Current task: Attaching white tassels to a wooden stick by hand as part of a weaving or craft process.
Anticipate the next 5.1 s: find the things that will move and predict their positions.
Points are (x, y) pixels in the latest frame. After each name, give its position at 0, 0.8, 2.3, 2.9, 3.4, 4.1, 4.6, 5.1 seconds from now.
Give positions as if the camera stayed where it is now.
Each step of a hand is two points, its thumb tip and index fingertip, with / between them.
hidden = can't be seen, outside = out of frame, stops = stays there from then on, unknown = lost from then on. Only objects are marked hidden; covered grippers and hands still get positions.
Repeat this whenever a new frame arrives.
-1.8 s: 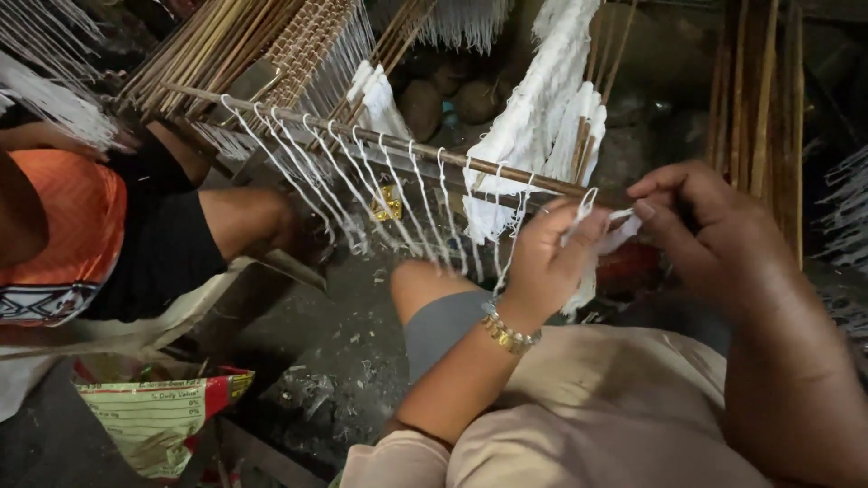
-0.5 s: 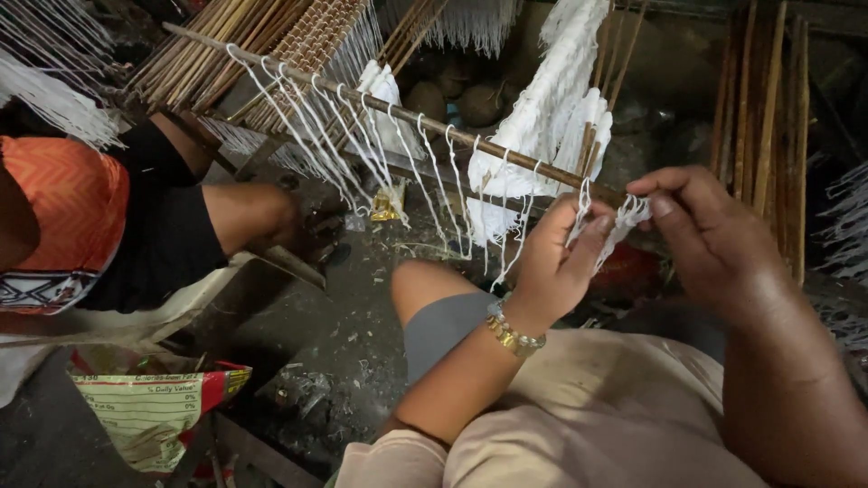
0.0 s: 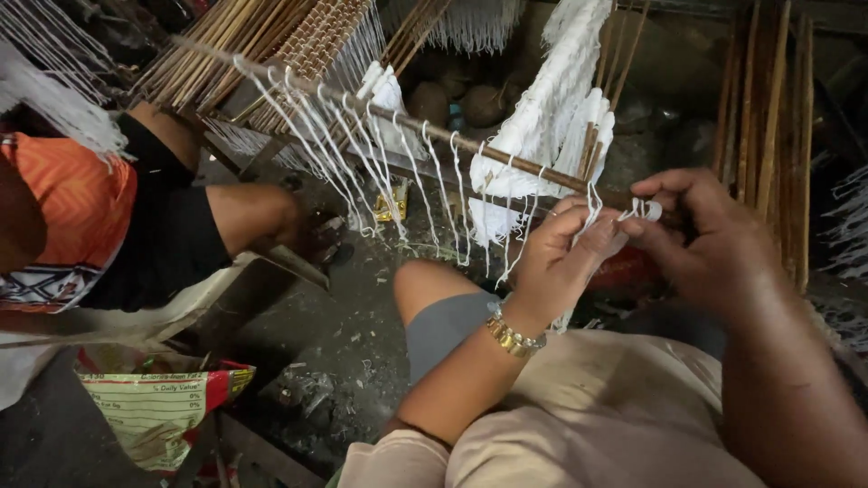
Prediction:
dark wooden stick with spaced white strings: (414, 125) (331, 197) (394, 125) (855, 55) outside outside outside hidden
small bunch of white strings: (635, 214) (641, 207) (756, 197) stops
left hand: (605, 221)/(618, 230) (419, 203)/(439, 199) (558, 208)/(576, 221) (565, 289)/(563, 298) (563, 287)/(560, 301) (567, 292)/(564, 303) (564, 290)/(559, 303) (555, 291)/(557, 292)
right hand: (634, 224)/(643, 190) (848, 164)/(840, 149) (657, 220)/(634, 194) outside outside outside outside (841, 201)/(829, 191)

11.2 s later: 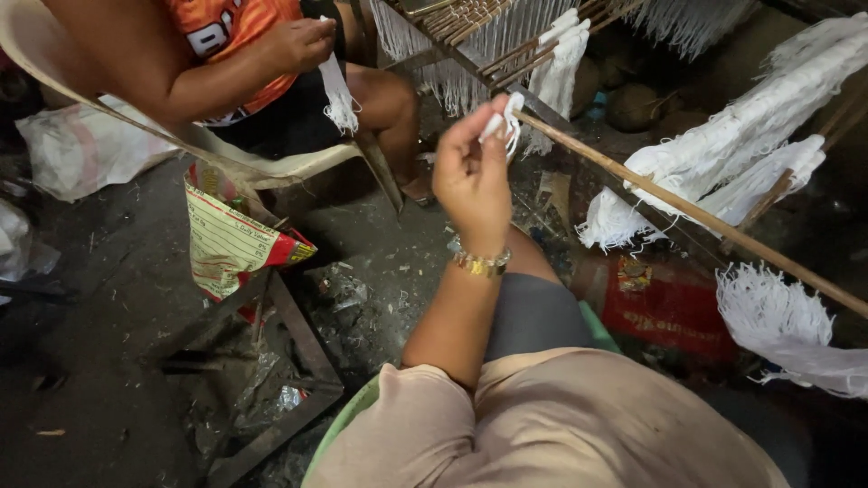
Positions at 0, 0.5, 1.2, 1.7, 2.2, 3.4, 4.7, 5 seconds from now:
small bunch of white strings: (505, 125) (518, 176) hidden hidden hidden hidden hidden hidden
brown stick carrying a clump of white strings: hidden hidden (624, 205) (628, 211) (661, 205) outside (837, 189) (837, 189)
thick bundle of white strings: hidden hidden (776, 341) (714, 290) (652, 258) (395, 176) (582, 243) (677, 285)
left hand: (497, 131)/(488, 112) (493, 127)/(477, 103) (656, 207)/(702, 211) (756, 288)/(770, 236) (687, 231)/(693, 194) (339, 151)/(331, 151) (574, 175)/(570, 164) (679, 211)/(693, 210)

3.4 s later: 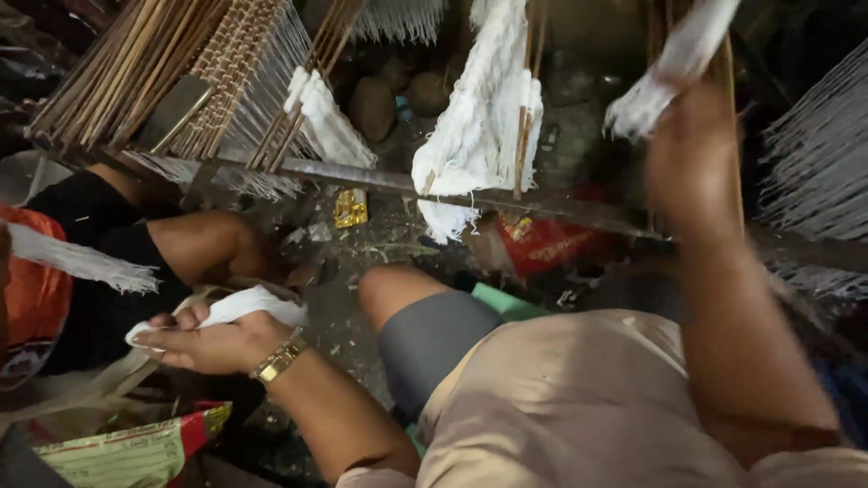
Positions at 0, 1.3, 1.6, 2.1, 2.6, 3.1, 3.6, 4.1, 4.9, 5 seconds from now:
brown stick carrying a clump of white strings: (692, 47) (562, 106) stops
thick bundle of white strings: (224, 314) (413, 269) (491, 262) (485, 246) (494, 242) (493, 243) (406, 250) (474, 273) (544, 238) (541, 245)
pale wooden stick: hidden (789, 56) (741, 142) (642, 311) (643, 308) (649, 258) (535, 183) (433, 234) (505, 214) (505, 211)
left hand: (137, 339)/(139, 338) (364, 223)/(356, 214) (452, 205)/(462, 198) (442, 199)/(447, 191) (456, 206)/(462, 194) (477, 208)/(479, 196) (289, 227)/(292, 208) (269, 233)/(282, 204) (527, 249)/(537, 233) (514, 244)/(530, 228)
right hand: (671, 115)/(665, 105) (784, 168)/(783, 131) (787, 165)/(794, 161) (581, 285)/(592, 284) (577, 279)/(589, 277) (610, 262)/(627, 246) (759, 169)/(774, 164) (648, 251)/(638, 243) (561, 223)/(556, 201) (558, 220)/(561, 208)

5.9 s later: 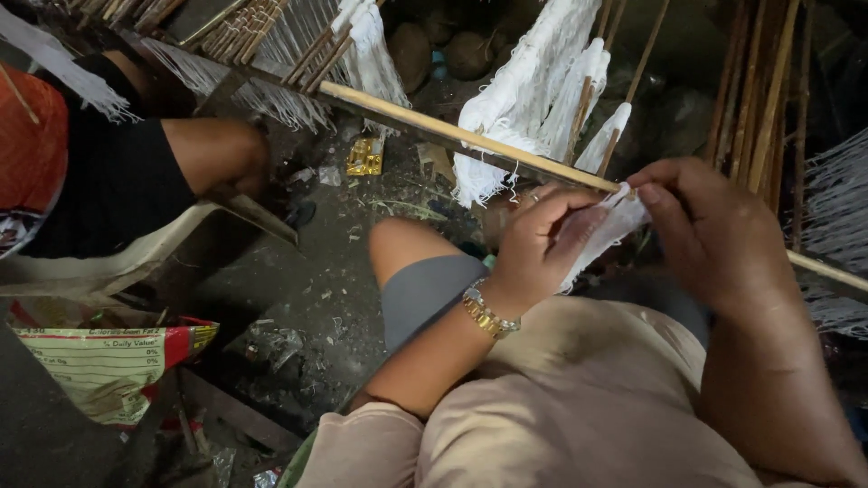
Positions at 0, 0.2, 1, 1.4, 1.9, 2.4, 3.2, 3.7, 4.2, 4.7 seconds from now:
thick bundle of white strings: (608, 228) (610, 228) (607, 232) (609, 238) (609, 244) (627, 239) (602, 222) (632, 203) (652, 190) (620, 197)
pale wooden stick: (590, 180) (590, 189) (590, 187) (592, 191) (593, 193) (613, 182) (584, 150) (617, 119) (640, 97) (579, 154)
left hand: (599, 216)/(603, 202) (583, 204)/(594, 198) (584, 207)/(587, 208) (604, 224)/(598, 220) (584, 209)/(593, 207) (536, 181)/(539, 172) (419, 139)/(434, 126) (430, 195)/(453, 207) (502, 131)/(486, 68) (595, 177)/(612, 152)
right hand: (648, 191)/(640, 183) (618, 204)/(635, 194) (621, 195)/(642, 191) (629, 201)/(640, 193) (622, 203)/(642, 196) (661, 202)/(645, 170) (651, 171)/(654, 164) unknown

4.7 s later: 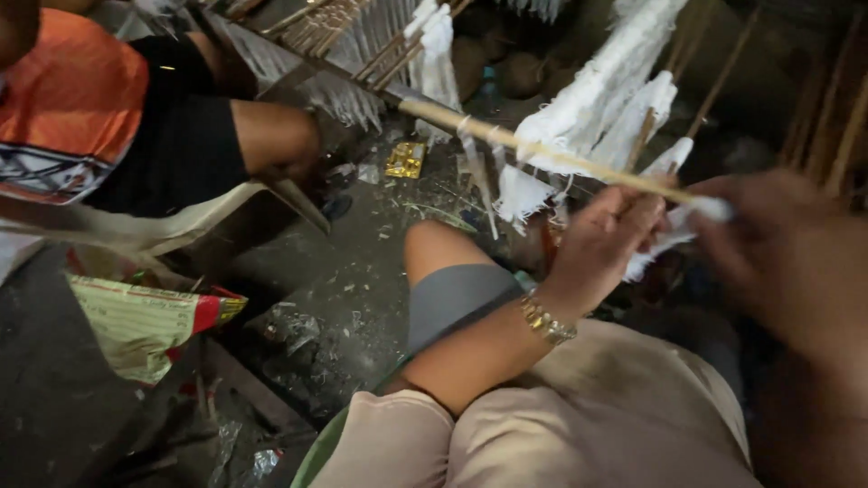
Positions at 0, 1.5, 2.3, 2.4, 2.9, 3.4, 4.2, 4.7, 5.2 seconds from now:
thick bundle of white strings: (675, 230) (654, 262) (656, 252) (660, 248) (660, 262) (657, 258) (660, 259) (719, 222) (705, 220)
pale wooden stick: (637, 183) (601, 194) (591, 179) (596, 168) (601, 177) (599, 174) (609, 167) (651, 137) (660, 117)
left hand: (653, 207)/(672, 185) (606, 196)/(626, 173) (619, 209)/(631, 213) (583, 187)/(602, 195) (592, 197)/(610, 197) (621, 201)/(633, 217) (579, 172)/(584, 194) (517, 161)/(536, 195) (636, 183)/(649, 229)
right hand: (698, 216)/(699, 189) (703, 234)/(699, 203) (697, 221)/(705, 208) (704, 215)/(709, 205) (686, 218)/(711, 216) (686, 219)/(714, 211) (699, 212)/(718, 207) (769, 173)/(759, 201) (772, 165)/(766, 147)

